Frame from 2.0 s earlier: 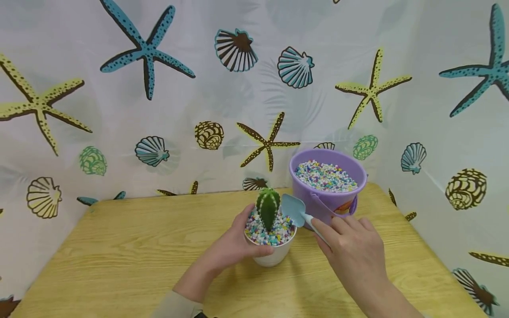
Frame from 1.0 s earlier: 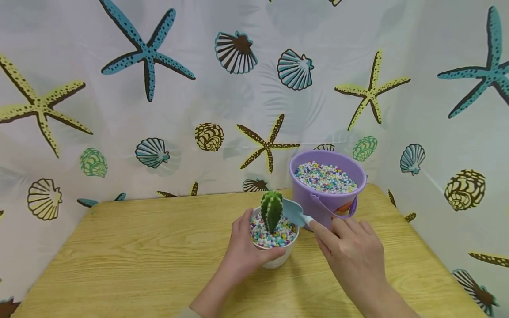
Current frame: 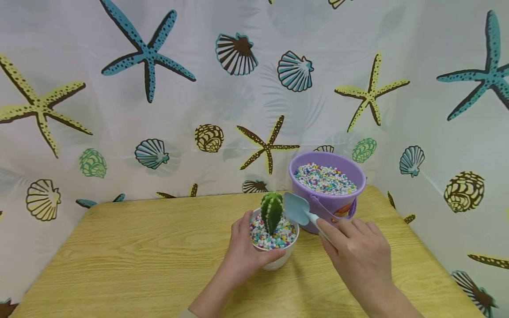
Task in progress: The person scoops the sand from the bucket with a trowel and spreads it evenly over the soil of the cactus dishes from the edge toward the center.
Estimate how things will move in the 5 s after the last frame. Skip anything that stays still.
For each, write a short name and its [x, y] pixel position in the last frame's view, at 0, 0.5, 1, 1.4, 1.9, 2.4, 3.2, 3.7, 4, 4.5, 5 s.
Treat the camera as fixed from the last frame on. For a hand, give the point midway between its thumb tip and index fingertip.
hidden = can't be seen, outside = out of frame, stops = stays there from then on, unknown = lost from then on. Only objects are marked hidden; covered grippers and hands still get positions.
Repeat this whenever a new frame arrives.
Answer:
light blue plastic trowel: [307, 216] [309, 212] [312, 208] [320, 200] [331, 193] [343, 183] [350, 178] stops
right hand: [300, 220] [303, 217] [304, 214] [312, 208] [323, 201] [331, 190] [337, 184] stops

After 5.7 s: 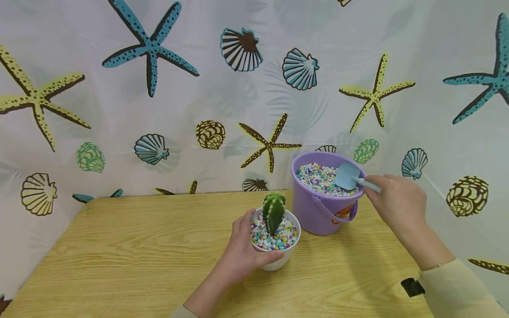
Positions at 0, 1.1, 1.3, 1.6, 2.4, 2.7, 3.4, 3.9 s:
light blue plastic trowel: [356, 180] [340, 185] [337, 181] [330, 178] [331, 175] [336, 176] [340, 178] [341, 181]
right hand: [340, 182] [322, 181] [319, 179] [314, 176] [316, 174] [320, 175] [326, 179] [327, 182]

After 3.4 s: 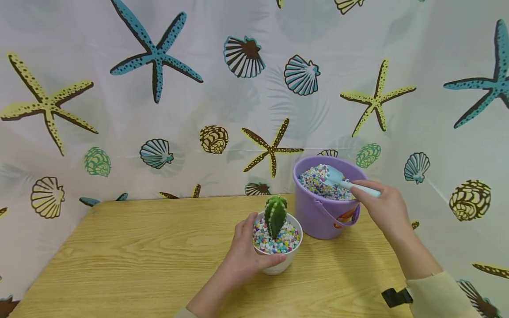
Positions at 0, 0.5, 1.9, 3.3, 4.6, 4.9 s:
light blue plastic trowel: [342, 182] [342, 184] [328, 202] [310, 223] stops
white pot with cactus: [277, 241] [277, 241] [273, 237] [267, 234] stops
left hand: [257, 225] [255, 225] [252, 222] [248, 219] [245, 217] [244, 216]
right hand: [327, 182] [329, 186] [323, 203] [305, 219] [300, 222] [300, 222]

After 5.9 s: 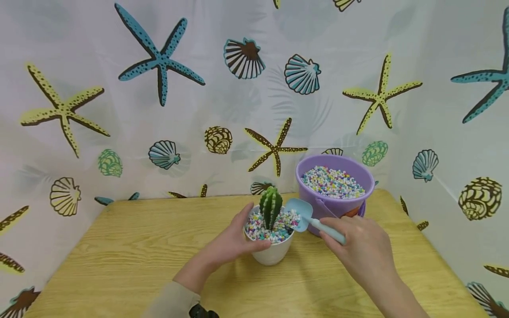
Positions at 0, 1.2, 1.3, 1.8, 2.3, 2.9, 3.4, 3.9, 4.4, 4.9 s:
left hand: [247, 214] [250, 217] [251, 216] [253, 219] [252, 218] [256, 220] [253, 215] [257, 218] stops

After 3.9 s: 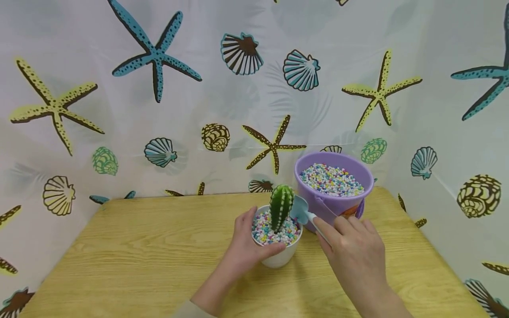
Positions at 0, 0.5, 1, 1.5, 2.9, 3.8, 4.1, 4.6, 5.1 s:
light blue plastic trowel: [306, 215] [306, 213] [310, 211] [316, 207] [339, 183] [359, 179] stops
right hand: [298, 219] [298, 218] [301, 216] [305, 213] [328, 189] [343, 180] [344, 180] [342, 180] [340, 180]

